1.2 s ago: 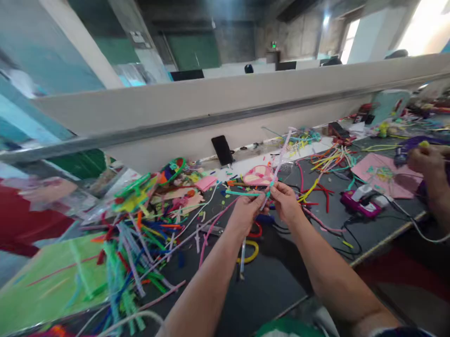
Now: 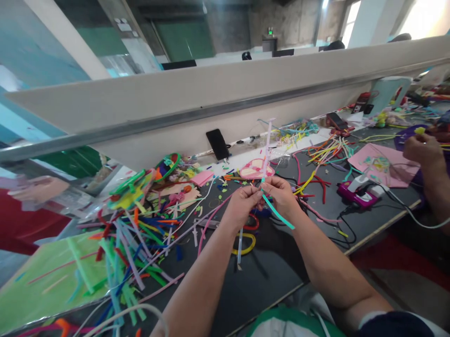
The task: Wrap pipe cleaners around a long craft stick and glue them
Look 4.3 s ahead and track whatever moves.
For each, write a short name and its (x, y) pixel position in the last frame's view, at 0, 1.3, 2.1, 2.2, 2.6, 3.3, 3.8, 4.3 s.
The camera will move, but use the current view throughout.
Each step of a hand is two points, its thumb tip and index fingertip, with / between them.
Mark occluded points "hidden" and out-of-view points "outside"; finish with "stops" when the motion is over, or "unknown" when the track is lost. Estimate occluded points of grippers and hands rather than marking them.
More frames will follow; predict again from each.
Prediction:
long stick wrapped in lilac pipe cleaner: (266, 159) (267, 154) (272, 151) (270, 152) (266, 154) (267, 157) (267, 164) (270, 156)
teal pipe cleaner: (274, 210) (273, 214) (271, 215) (271, 222) (276, 216) (276, 207) (272, 213) (265, 185)
left hand: (264, 192)/(261, 199) (263, 197)/(264, 202) (266, 196)/(265, 204) (266, 198)/(268, 204) (266, 201)/(267, 205) (263, 195)/(262, 202) (265, 201)/(268, 200) (264, 195)/(263, 204)
right hand: (262, 184)/(265, 190) (263, 189)/(266, 195) (267, 190)/(260, 190) (267, 190)/(262, 192) (265, 191)/(264, 195) (266, 187)/(256, 186) (264, 189)/(260, 194) (260, 185)/(266, 192)

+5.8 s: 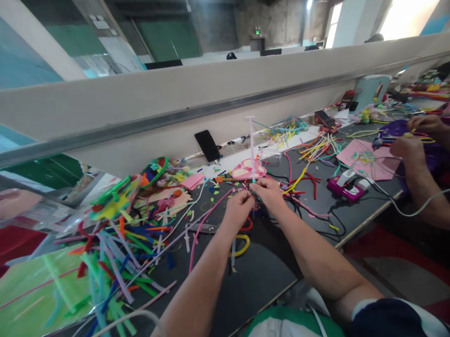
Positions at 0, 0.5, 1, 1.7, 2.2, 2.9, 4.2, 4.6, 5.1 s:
teal pipe cleaner: (255, 189) (264, 207) (264, 204) (263, 201) (268, 203) (272, 204) (265, 205) (257, 191) (263, 210)
left hand: (256, 197)/(254, 204) (255, 198)/(255, 205) (257, 196)/(260, 201) (256, 195)/(257, 201) (257, 196)/(264, 197) (263, 203)/(265, 205) (258, 198)/(260, 202) (256, 197)/(255, 205) (259, 202)/(264, 206)
right hand: (250, 185)/(256, 192) (257, 188)/(252, 190) (254, 187)/(252, 191) (254, 185)/(248, 185) (256, 185)/(255, 189) (263, 188)/(258, 191) (253, 186)/(257, 191) (251, 185)/(258, 191) (258, 191)/(255, 193)

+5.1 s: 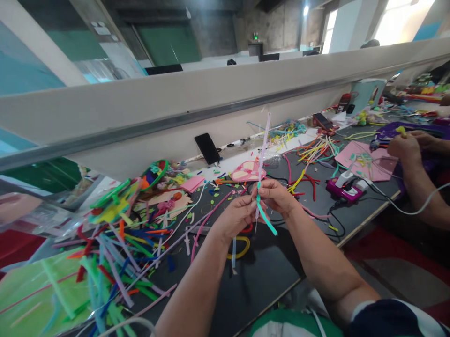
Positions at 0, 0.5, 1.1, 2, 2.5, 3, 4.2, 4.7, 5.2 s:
teal pipe cleaner: (263, 212) (267, 208) (266, 208) (263, 203) (264, 209) (263, 207) (264, 209) (261, 209) (259, 202)

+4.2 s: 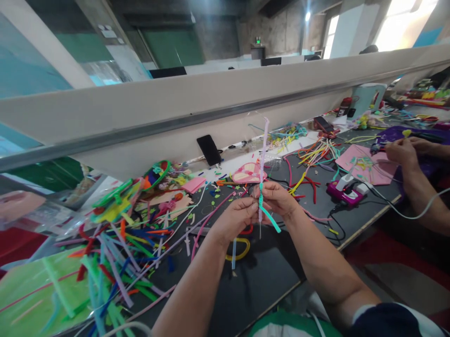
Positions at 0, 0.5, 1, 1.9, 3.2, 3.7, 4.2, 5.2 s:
teal pipe cleaner: (265, 211) (262, 210) (259, 203) (260, 211) (259, 205) stops
left hand: (261, 208)/(267, 210) (262, 204)/(264, 209) (258, 199)/(259, 206) (262, 205)/(265, 211) (256, 200)/(257, 204) (259, 205)/(259, 207) (259, 201)/(256, 207) (262, 203)/(265, 205)
right hand: (263, 192)/(257, 195) (258, 189)/(259, 194) (254, 187)/(254, 191) (261, 191)/(258, 196) (259, 188)/(255, 192) (258, 190)/(255, 193) (257, 187)/(255, 192) (264, 188)/(256, 191)

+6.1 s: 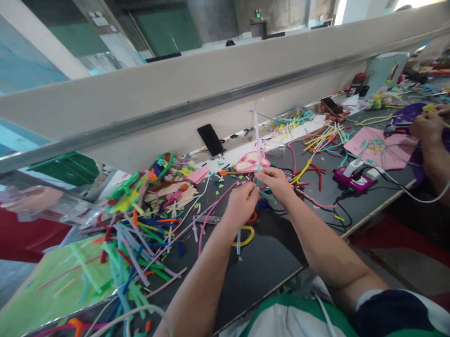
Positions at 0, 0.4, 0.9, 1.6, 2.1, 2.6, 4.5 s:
long stick wrapped in lilac pipe cleaner: (258, 151) (262, 155) (255, 151) (254, 153) (254, 155) (245, 157) (256, 155)
teal pipe cleaner: (261, 189) (262, 192) (256, 190) (246, 186) (248, 189) (249, 195) (254, 195)
left hand: (259, 189)/(259, 198) (258, 190)/(260, 194) (257, 192)/(256, 196) (252, 188)/(252, 192) (247, 193)/(252, 195) (249, 198)/(250, 201) (253, 199)/(257, 205)
right hand: (255, 174)/(259, 183) (260, 172)/(257, 178) (254, 174)/(253, 179) (250, 178)/(250, 184) (252, 176)/(251, 182) (245, 183)/(248, 189) (251, 188)/(252, 192)

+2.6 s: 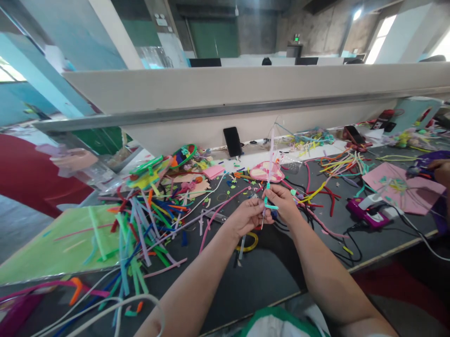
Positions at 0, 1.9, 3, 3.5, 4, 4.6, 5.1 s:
long stick wrapped in lilac pipe cleaner: (271, 167) (281, 167) (272, 163) (273, 160) (271, 169) stops
teal pipe cleaner: (266, 203) (270, 204) (269, 190) (268, 206) (268, 208) (269, 210) (268, 205)

